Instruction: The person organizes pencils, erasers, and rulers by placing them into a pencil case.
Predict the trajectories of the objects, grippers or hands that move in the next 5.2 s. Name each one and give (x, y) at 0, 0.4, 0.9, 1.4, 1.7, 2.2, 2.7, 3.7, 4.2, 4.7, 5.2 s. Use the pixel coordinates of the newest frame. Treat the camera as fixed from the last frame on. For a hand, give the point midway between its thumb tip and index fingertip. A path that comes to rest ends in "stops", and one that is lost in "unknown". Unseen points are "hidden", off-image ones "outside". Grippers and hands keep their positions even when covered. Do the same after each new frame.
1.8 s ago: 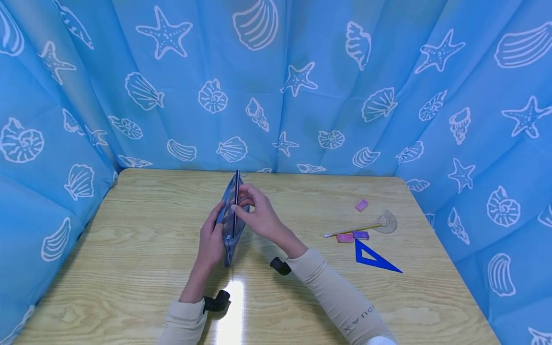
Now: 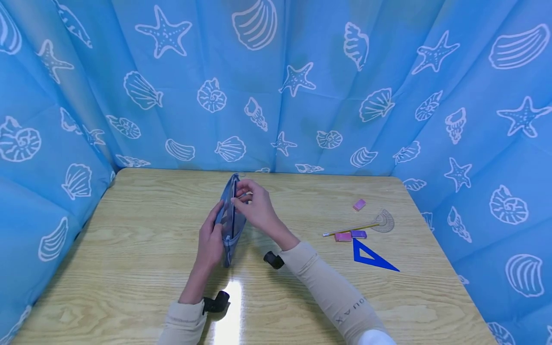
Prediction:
yellow pencil: (352, 230) (352, 230) (352, 230) (352, 230) (352, 230) (352, 230) (352, 230) (342, 221) (332, 220) (335, 215) (335, 215)
right hand: (240, 192) (239, 189) (242, 185) (274, 193) (293, 210) (325, 220) (344, 221) (339, 223) (334, 216) (333, 207) (332, 205)

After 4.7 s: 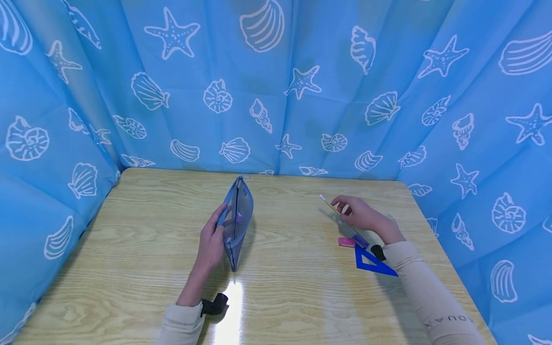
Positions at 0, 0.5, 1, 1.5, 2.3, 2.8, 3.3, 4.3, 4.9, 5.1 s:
yellow pencil: (342, 218) (343, 218) (335, 218) (329, 219) (309, 223) (295, 209) (275, 195) (252, 199) (248, 205) (248, 206)
right hand: (338, 210) (336, 208) (331, 208) (324, 206) (307, 204) (298, 190) (284, 177) (263, 183) (253, 195) (252, 197)

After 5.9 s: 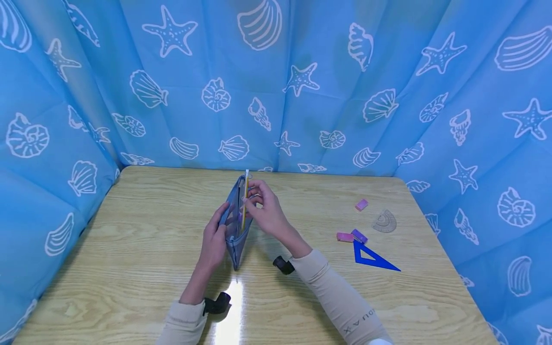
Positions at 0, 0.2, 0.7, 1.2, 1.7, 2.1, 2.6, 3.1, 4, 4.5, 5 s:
yellow pencil: (245, 200) (243, 202) (242, 204) (241, 205) (240, 208) (240, 208) (238, 209) (238, 214) stops
right hand: (250, 192) (248, 193) (247, 192) (247, 191) (246, 190) (246, 189) (245, 191) (243, 194) (277, 207) (306, 218) (331, 221)

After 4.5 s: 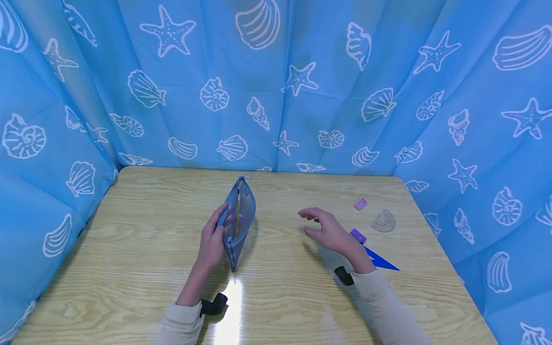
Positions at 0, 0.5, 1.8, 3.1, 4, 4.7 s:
pink eraser: hidden hidden (343, 237) (329, 233) (317, 233) (309, 230)
right hand: (305, 218) (330, 221) (340, 235) (325, 232) (314, 233) (307, 229)

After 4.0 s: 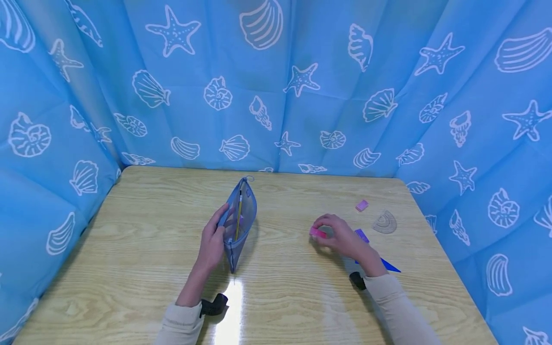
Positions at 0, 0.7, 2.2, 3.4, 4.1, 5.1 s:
pink eraser: (318, 233) (311, 230) (292, 222) (278, 216) (266, 210) (249, 208)
right hand: (315, 233) (308, 229) (291, 222) (277, 216) (264, 210) (250, 210)

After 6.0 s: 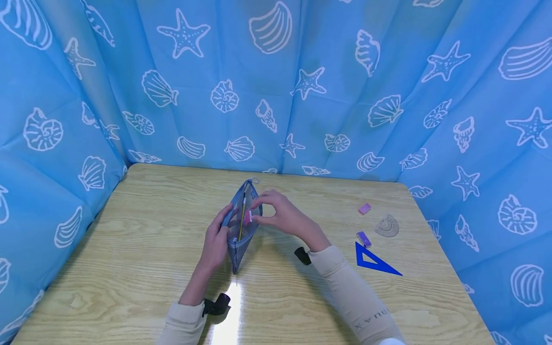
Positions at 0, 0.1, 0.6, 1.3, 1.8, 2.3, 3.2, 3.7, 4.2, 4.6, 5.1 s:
purple eraser: (364, 239) (364, 239) (364, 239) (364, 239) (364, 239) (364, 237) (360, 235) (354, 229) (348, 229) (336, 233) (324, 235)
right hand: (258, 213) (262, 213) (290, 222) (335, 227) (359, 228) (366, 235) (363, 235) (356, 228) (351, 228) (339, 231) (327, 234)

